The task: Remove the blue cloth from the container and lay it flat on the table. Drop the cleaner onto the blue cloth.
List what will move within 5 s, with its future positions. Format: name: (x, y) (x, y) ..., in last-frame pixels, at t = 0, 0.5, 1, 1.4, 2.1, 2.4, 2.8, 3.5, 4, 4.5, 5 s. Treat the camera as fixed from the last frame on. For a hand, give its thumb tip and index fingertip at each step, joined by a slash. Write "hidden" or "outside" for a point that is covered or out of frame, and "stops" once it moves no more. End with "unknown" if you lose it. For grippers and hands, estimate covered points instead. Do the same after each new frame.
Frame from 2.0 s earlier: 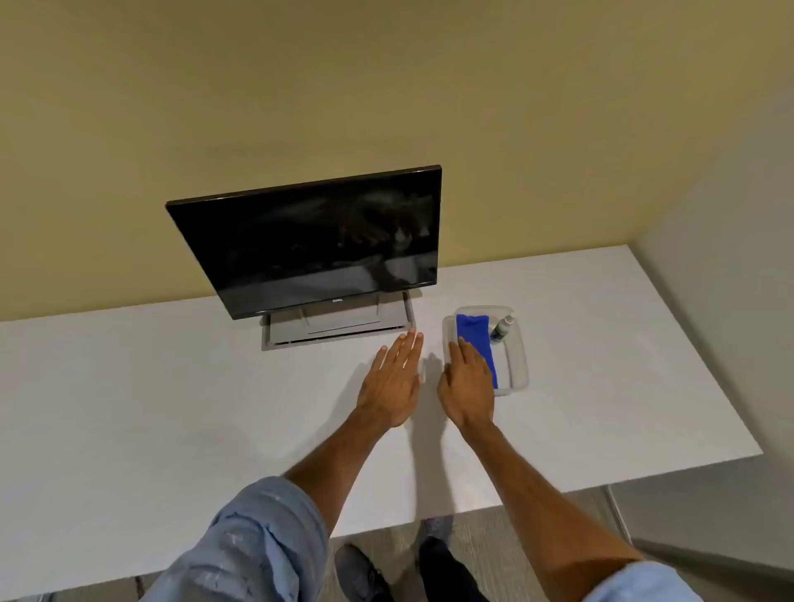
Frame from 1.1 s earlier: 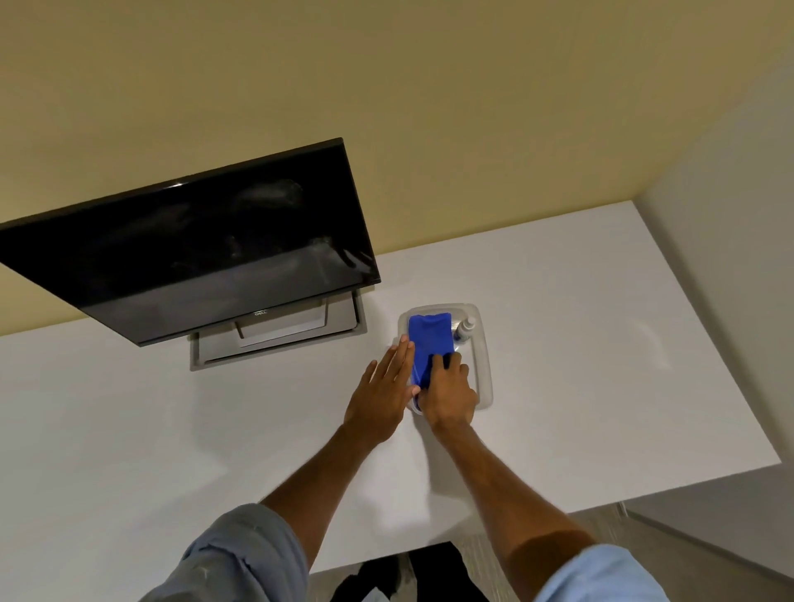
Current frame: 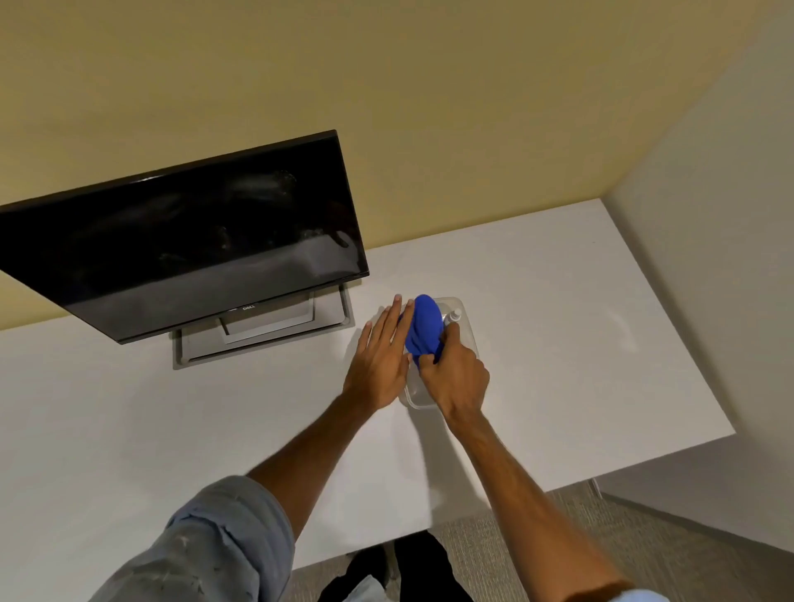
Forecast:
blue cloth: (426, 328) (357, 364) (294, 413) (302, 416) stops
small white cleaner bottle: (453, 319) (453, 319) (453, 319) (453, 319) (453, 319) (453, 319) (452, 322) (430, 316) (350, 375) (337, 400) hidden
left hand: (408, 349)/(407, 307) (334, 361)/(341, 343) (283, 376)/(276, 358) (288, 395)/(284, 366) (276, 418)/(257, 390) (268, 435)/(252, 407) (271, 432)/(254, 405) (269, 432)/(251, 404) (275, 432)/(252, 405) (265, 426)/(250, 402) (263, 424)/(244, 395)
right hand: (431, 353)/(442, 336) (374, 384)/(377, 367) (307, 432)/(316, 435) (304, 431)/(308, 398) (351, 400)/(358, 374) (442, 358)/(450, 342) (450, 323)/(463, 320) (425, 321)/(439, 314) (338, 373)/(340, 359) (332, 389)/(317, 399) (297, 373)/(319, 405)

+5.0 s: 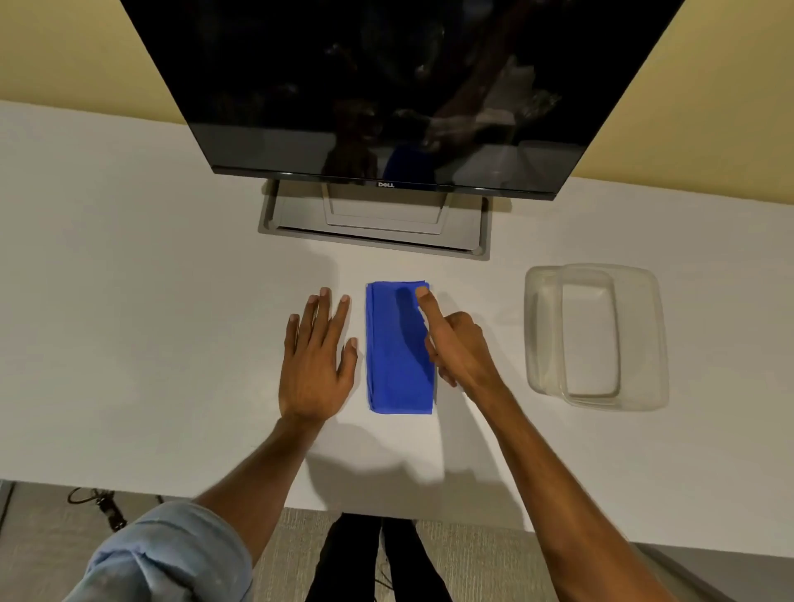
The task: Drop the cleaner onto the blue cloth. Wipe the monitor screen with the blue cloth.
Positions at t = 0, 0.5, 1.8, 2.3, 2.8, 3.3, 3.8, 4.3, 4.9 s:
blue cloth: (399, 348) (399, 348) (399, 348) (399, 348) (399, 348) (399, 348) (400, 346) (399, 337) outside
left hand: (351, 337)/(339, 294) (347, 337)/(337, 294) (350, 336)/(339, 294) (349, 336)/(339, 294) (350, 338)/(341, 296) (350, 338)/(335, 297) (374, 351)/(369, 304) (360, 337)/(362, 287) outside
right hand: (422, 292)/(434, 342) (415, 297)/(422, 338) (496, 319)/(502, 303) (510, 327)/(519, 314) (508, 360)/(539, 336) (429, 382)/(440, 352) (429, 355)/(435, 342) (402, 327)/(411, 334) outside

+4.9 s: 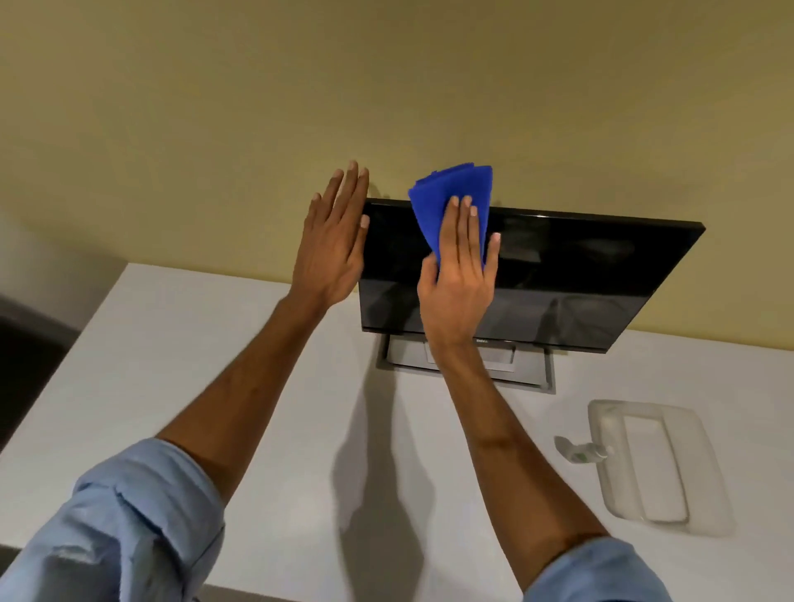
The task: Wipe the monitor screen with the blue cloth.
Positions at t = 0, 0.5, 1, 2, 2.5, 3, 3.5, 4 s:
blue cloth: (452, 217) (418, 232) (410, 317) (416, 283) (417, 292) (445, 249) (476, 258) (477, 258)
left hand: (362, 214)/(358, 173) (348, 208)/(369, 188) (344, 207)/(368, 188) (349, 210)/(367, 190) (371, 204)/(375, 189) (386, 199)/(406, 196) (387, 202)/(406, 195) (386, 206)/(403, 195)
right hand: (447, 253)/(464, 208) (410, 259)/(391, 208) (411, 338)/(370, 317) (408, 307)/(373, 273) (414, 315)/(379, 278) (448, 281)/(423, 225) (445, 268)/(470, 225) (478, 288)/(464, 231)

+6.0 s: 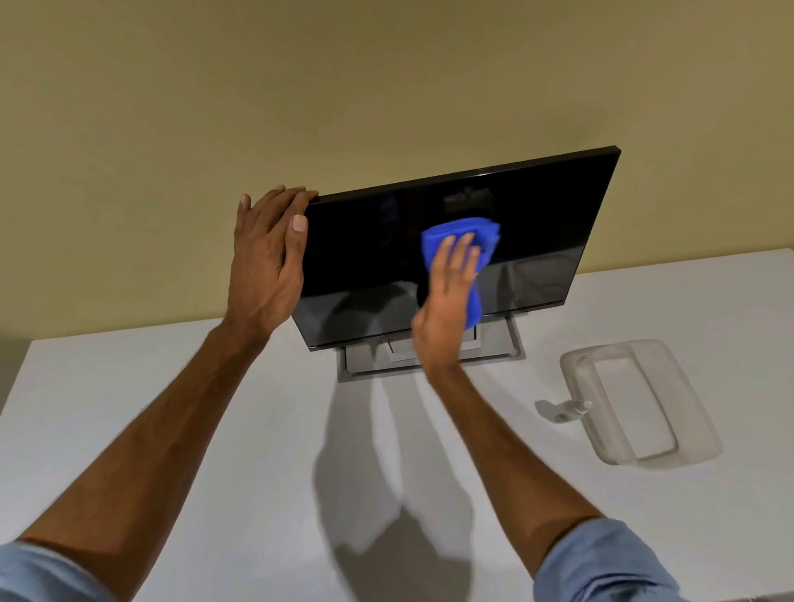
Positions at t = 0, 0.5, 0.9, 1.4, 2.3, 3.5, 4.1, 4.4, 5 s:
blue cloth: (459, 263) (438, 276) (568, 263) (373, 312) (487, 301) (555, 296) (384, 330) (361, 341) (554, 290)
left hand: (286, 211)/(300, 188) (290, 216)/(302, 195) (290, 219)/(303, 196) (290, 217)/(304, 193) (293, 220)/(304, 192) stops
right hand: (441, 301)/(461, 236) (439, 313)/(425, 255) (547, 278)/(599, 236) (374, 340)/(336, 299) (465, 317)/(499, 286) (530, 313)/(578, 278) (364, 363)/(383, 323) (372, 364)/(337, 328) (525, 307)/(571, 275)

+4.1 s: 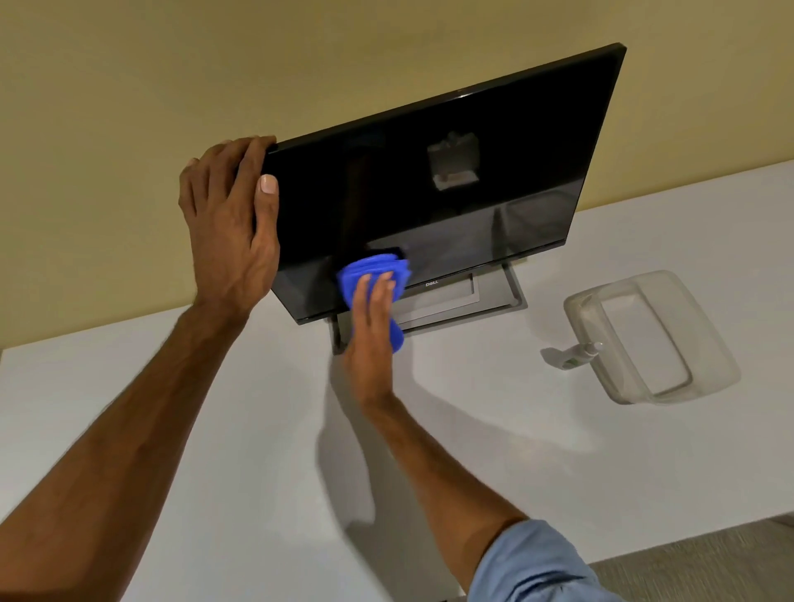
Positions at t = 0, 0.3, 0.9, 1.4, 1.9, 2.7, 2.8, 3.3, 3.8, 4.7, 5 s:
blue cloth: (375, 293) (351, 308) (555, 227) (356, 279) (391, 252) (275, 181) (277, 186) (323, 264) (330, 257) (373, 288) (339, 173)
left hand: (253, 172)/(258, 140) (254, 175)/(256, 141) (255, 175)/(259, 141) (252, 174)/(257, 142) (242, 182)/(242, 132) (93, 161)/(168, 133) (91, 158)/(163, 133) (125, 178)/(190, 163) (142, 178)/(197, 161) (160, 183)/(198, 159) (165, 176)/(203, 157)
right hand: (357, 330)/(372, 285) (366, 331)/(323, 297) (525, 250)/(573, 208) (362, 314)/(324, 263) (395, 293)/(369, 232) (292, 214)/(213, 180) (285, 219)/(216, 189) (343, 270)/(267, 282) (345, 267)/(282, 272) (385, 294)/(330, 305) (363, 190)/(284, 181)

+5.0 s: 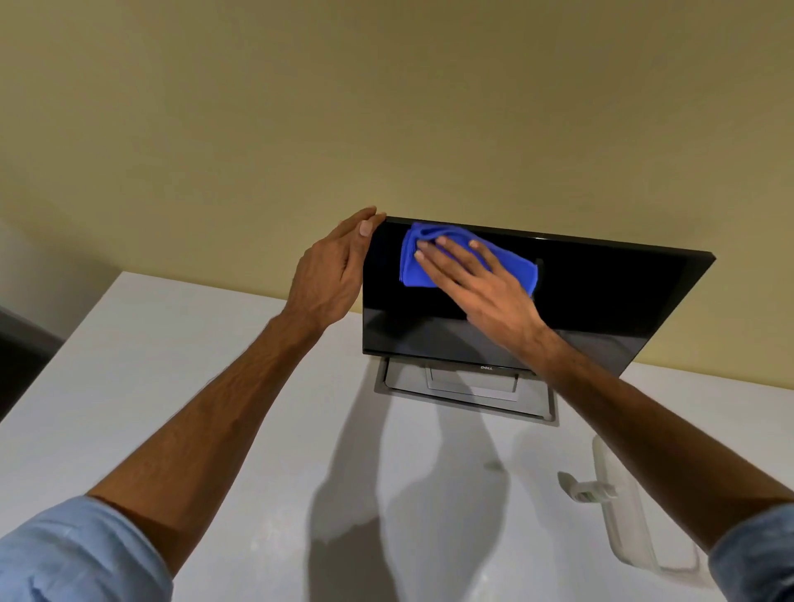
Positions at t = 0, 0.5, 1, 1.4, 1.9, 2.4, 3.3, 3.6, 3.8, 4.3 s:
blue cloth: (466, 261) (469, 277) (471, 348) (490, 259) (493, 361) (531, 275) (547, 262) (538, 339) (539, 371) (572, 273)
left hand: (363, 222)/(383, 215) (424, 227)/(432, 214) (420, 223)/(433, 216) (418, 225)/(431, 218) (418, 226)/(431, 219) (418, 226)/(433, 218) (419, 230)/(431, 218) stops
right hand: (476, 278)/(427, 251) (463, 296)/(422, 270) (479, 355)/(432, 345) (497, 277)/(458, 247) (503, 374)/(456, 364) (543, 291)/(501, 264) (561, 283)/(518, 251) (548, 354)/(500, 337) (553, 391)/(504, 376) (581, 297)/(544, 257)

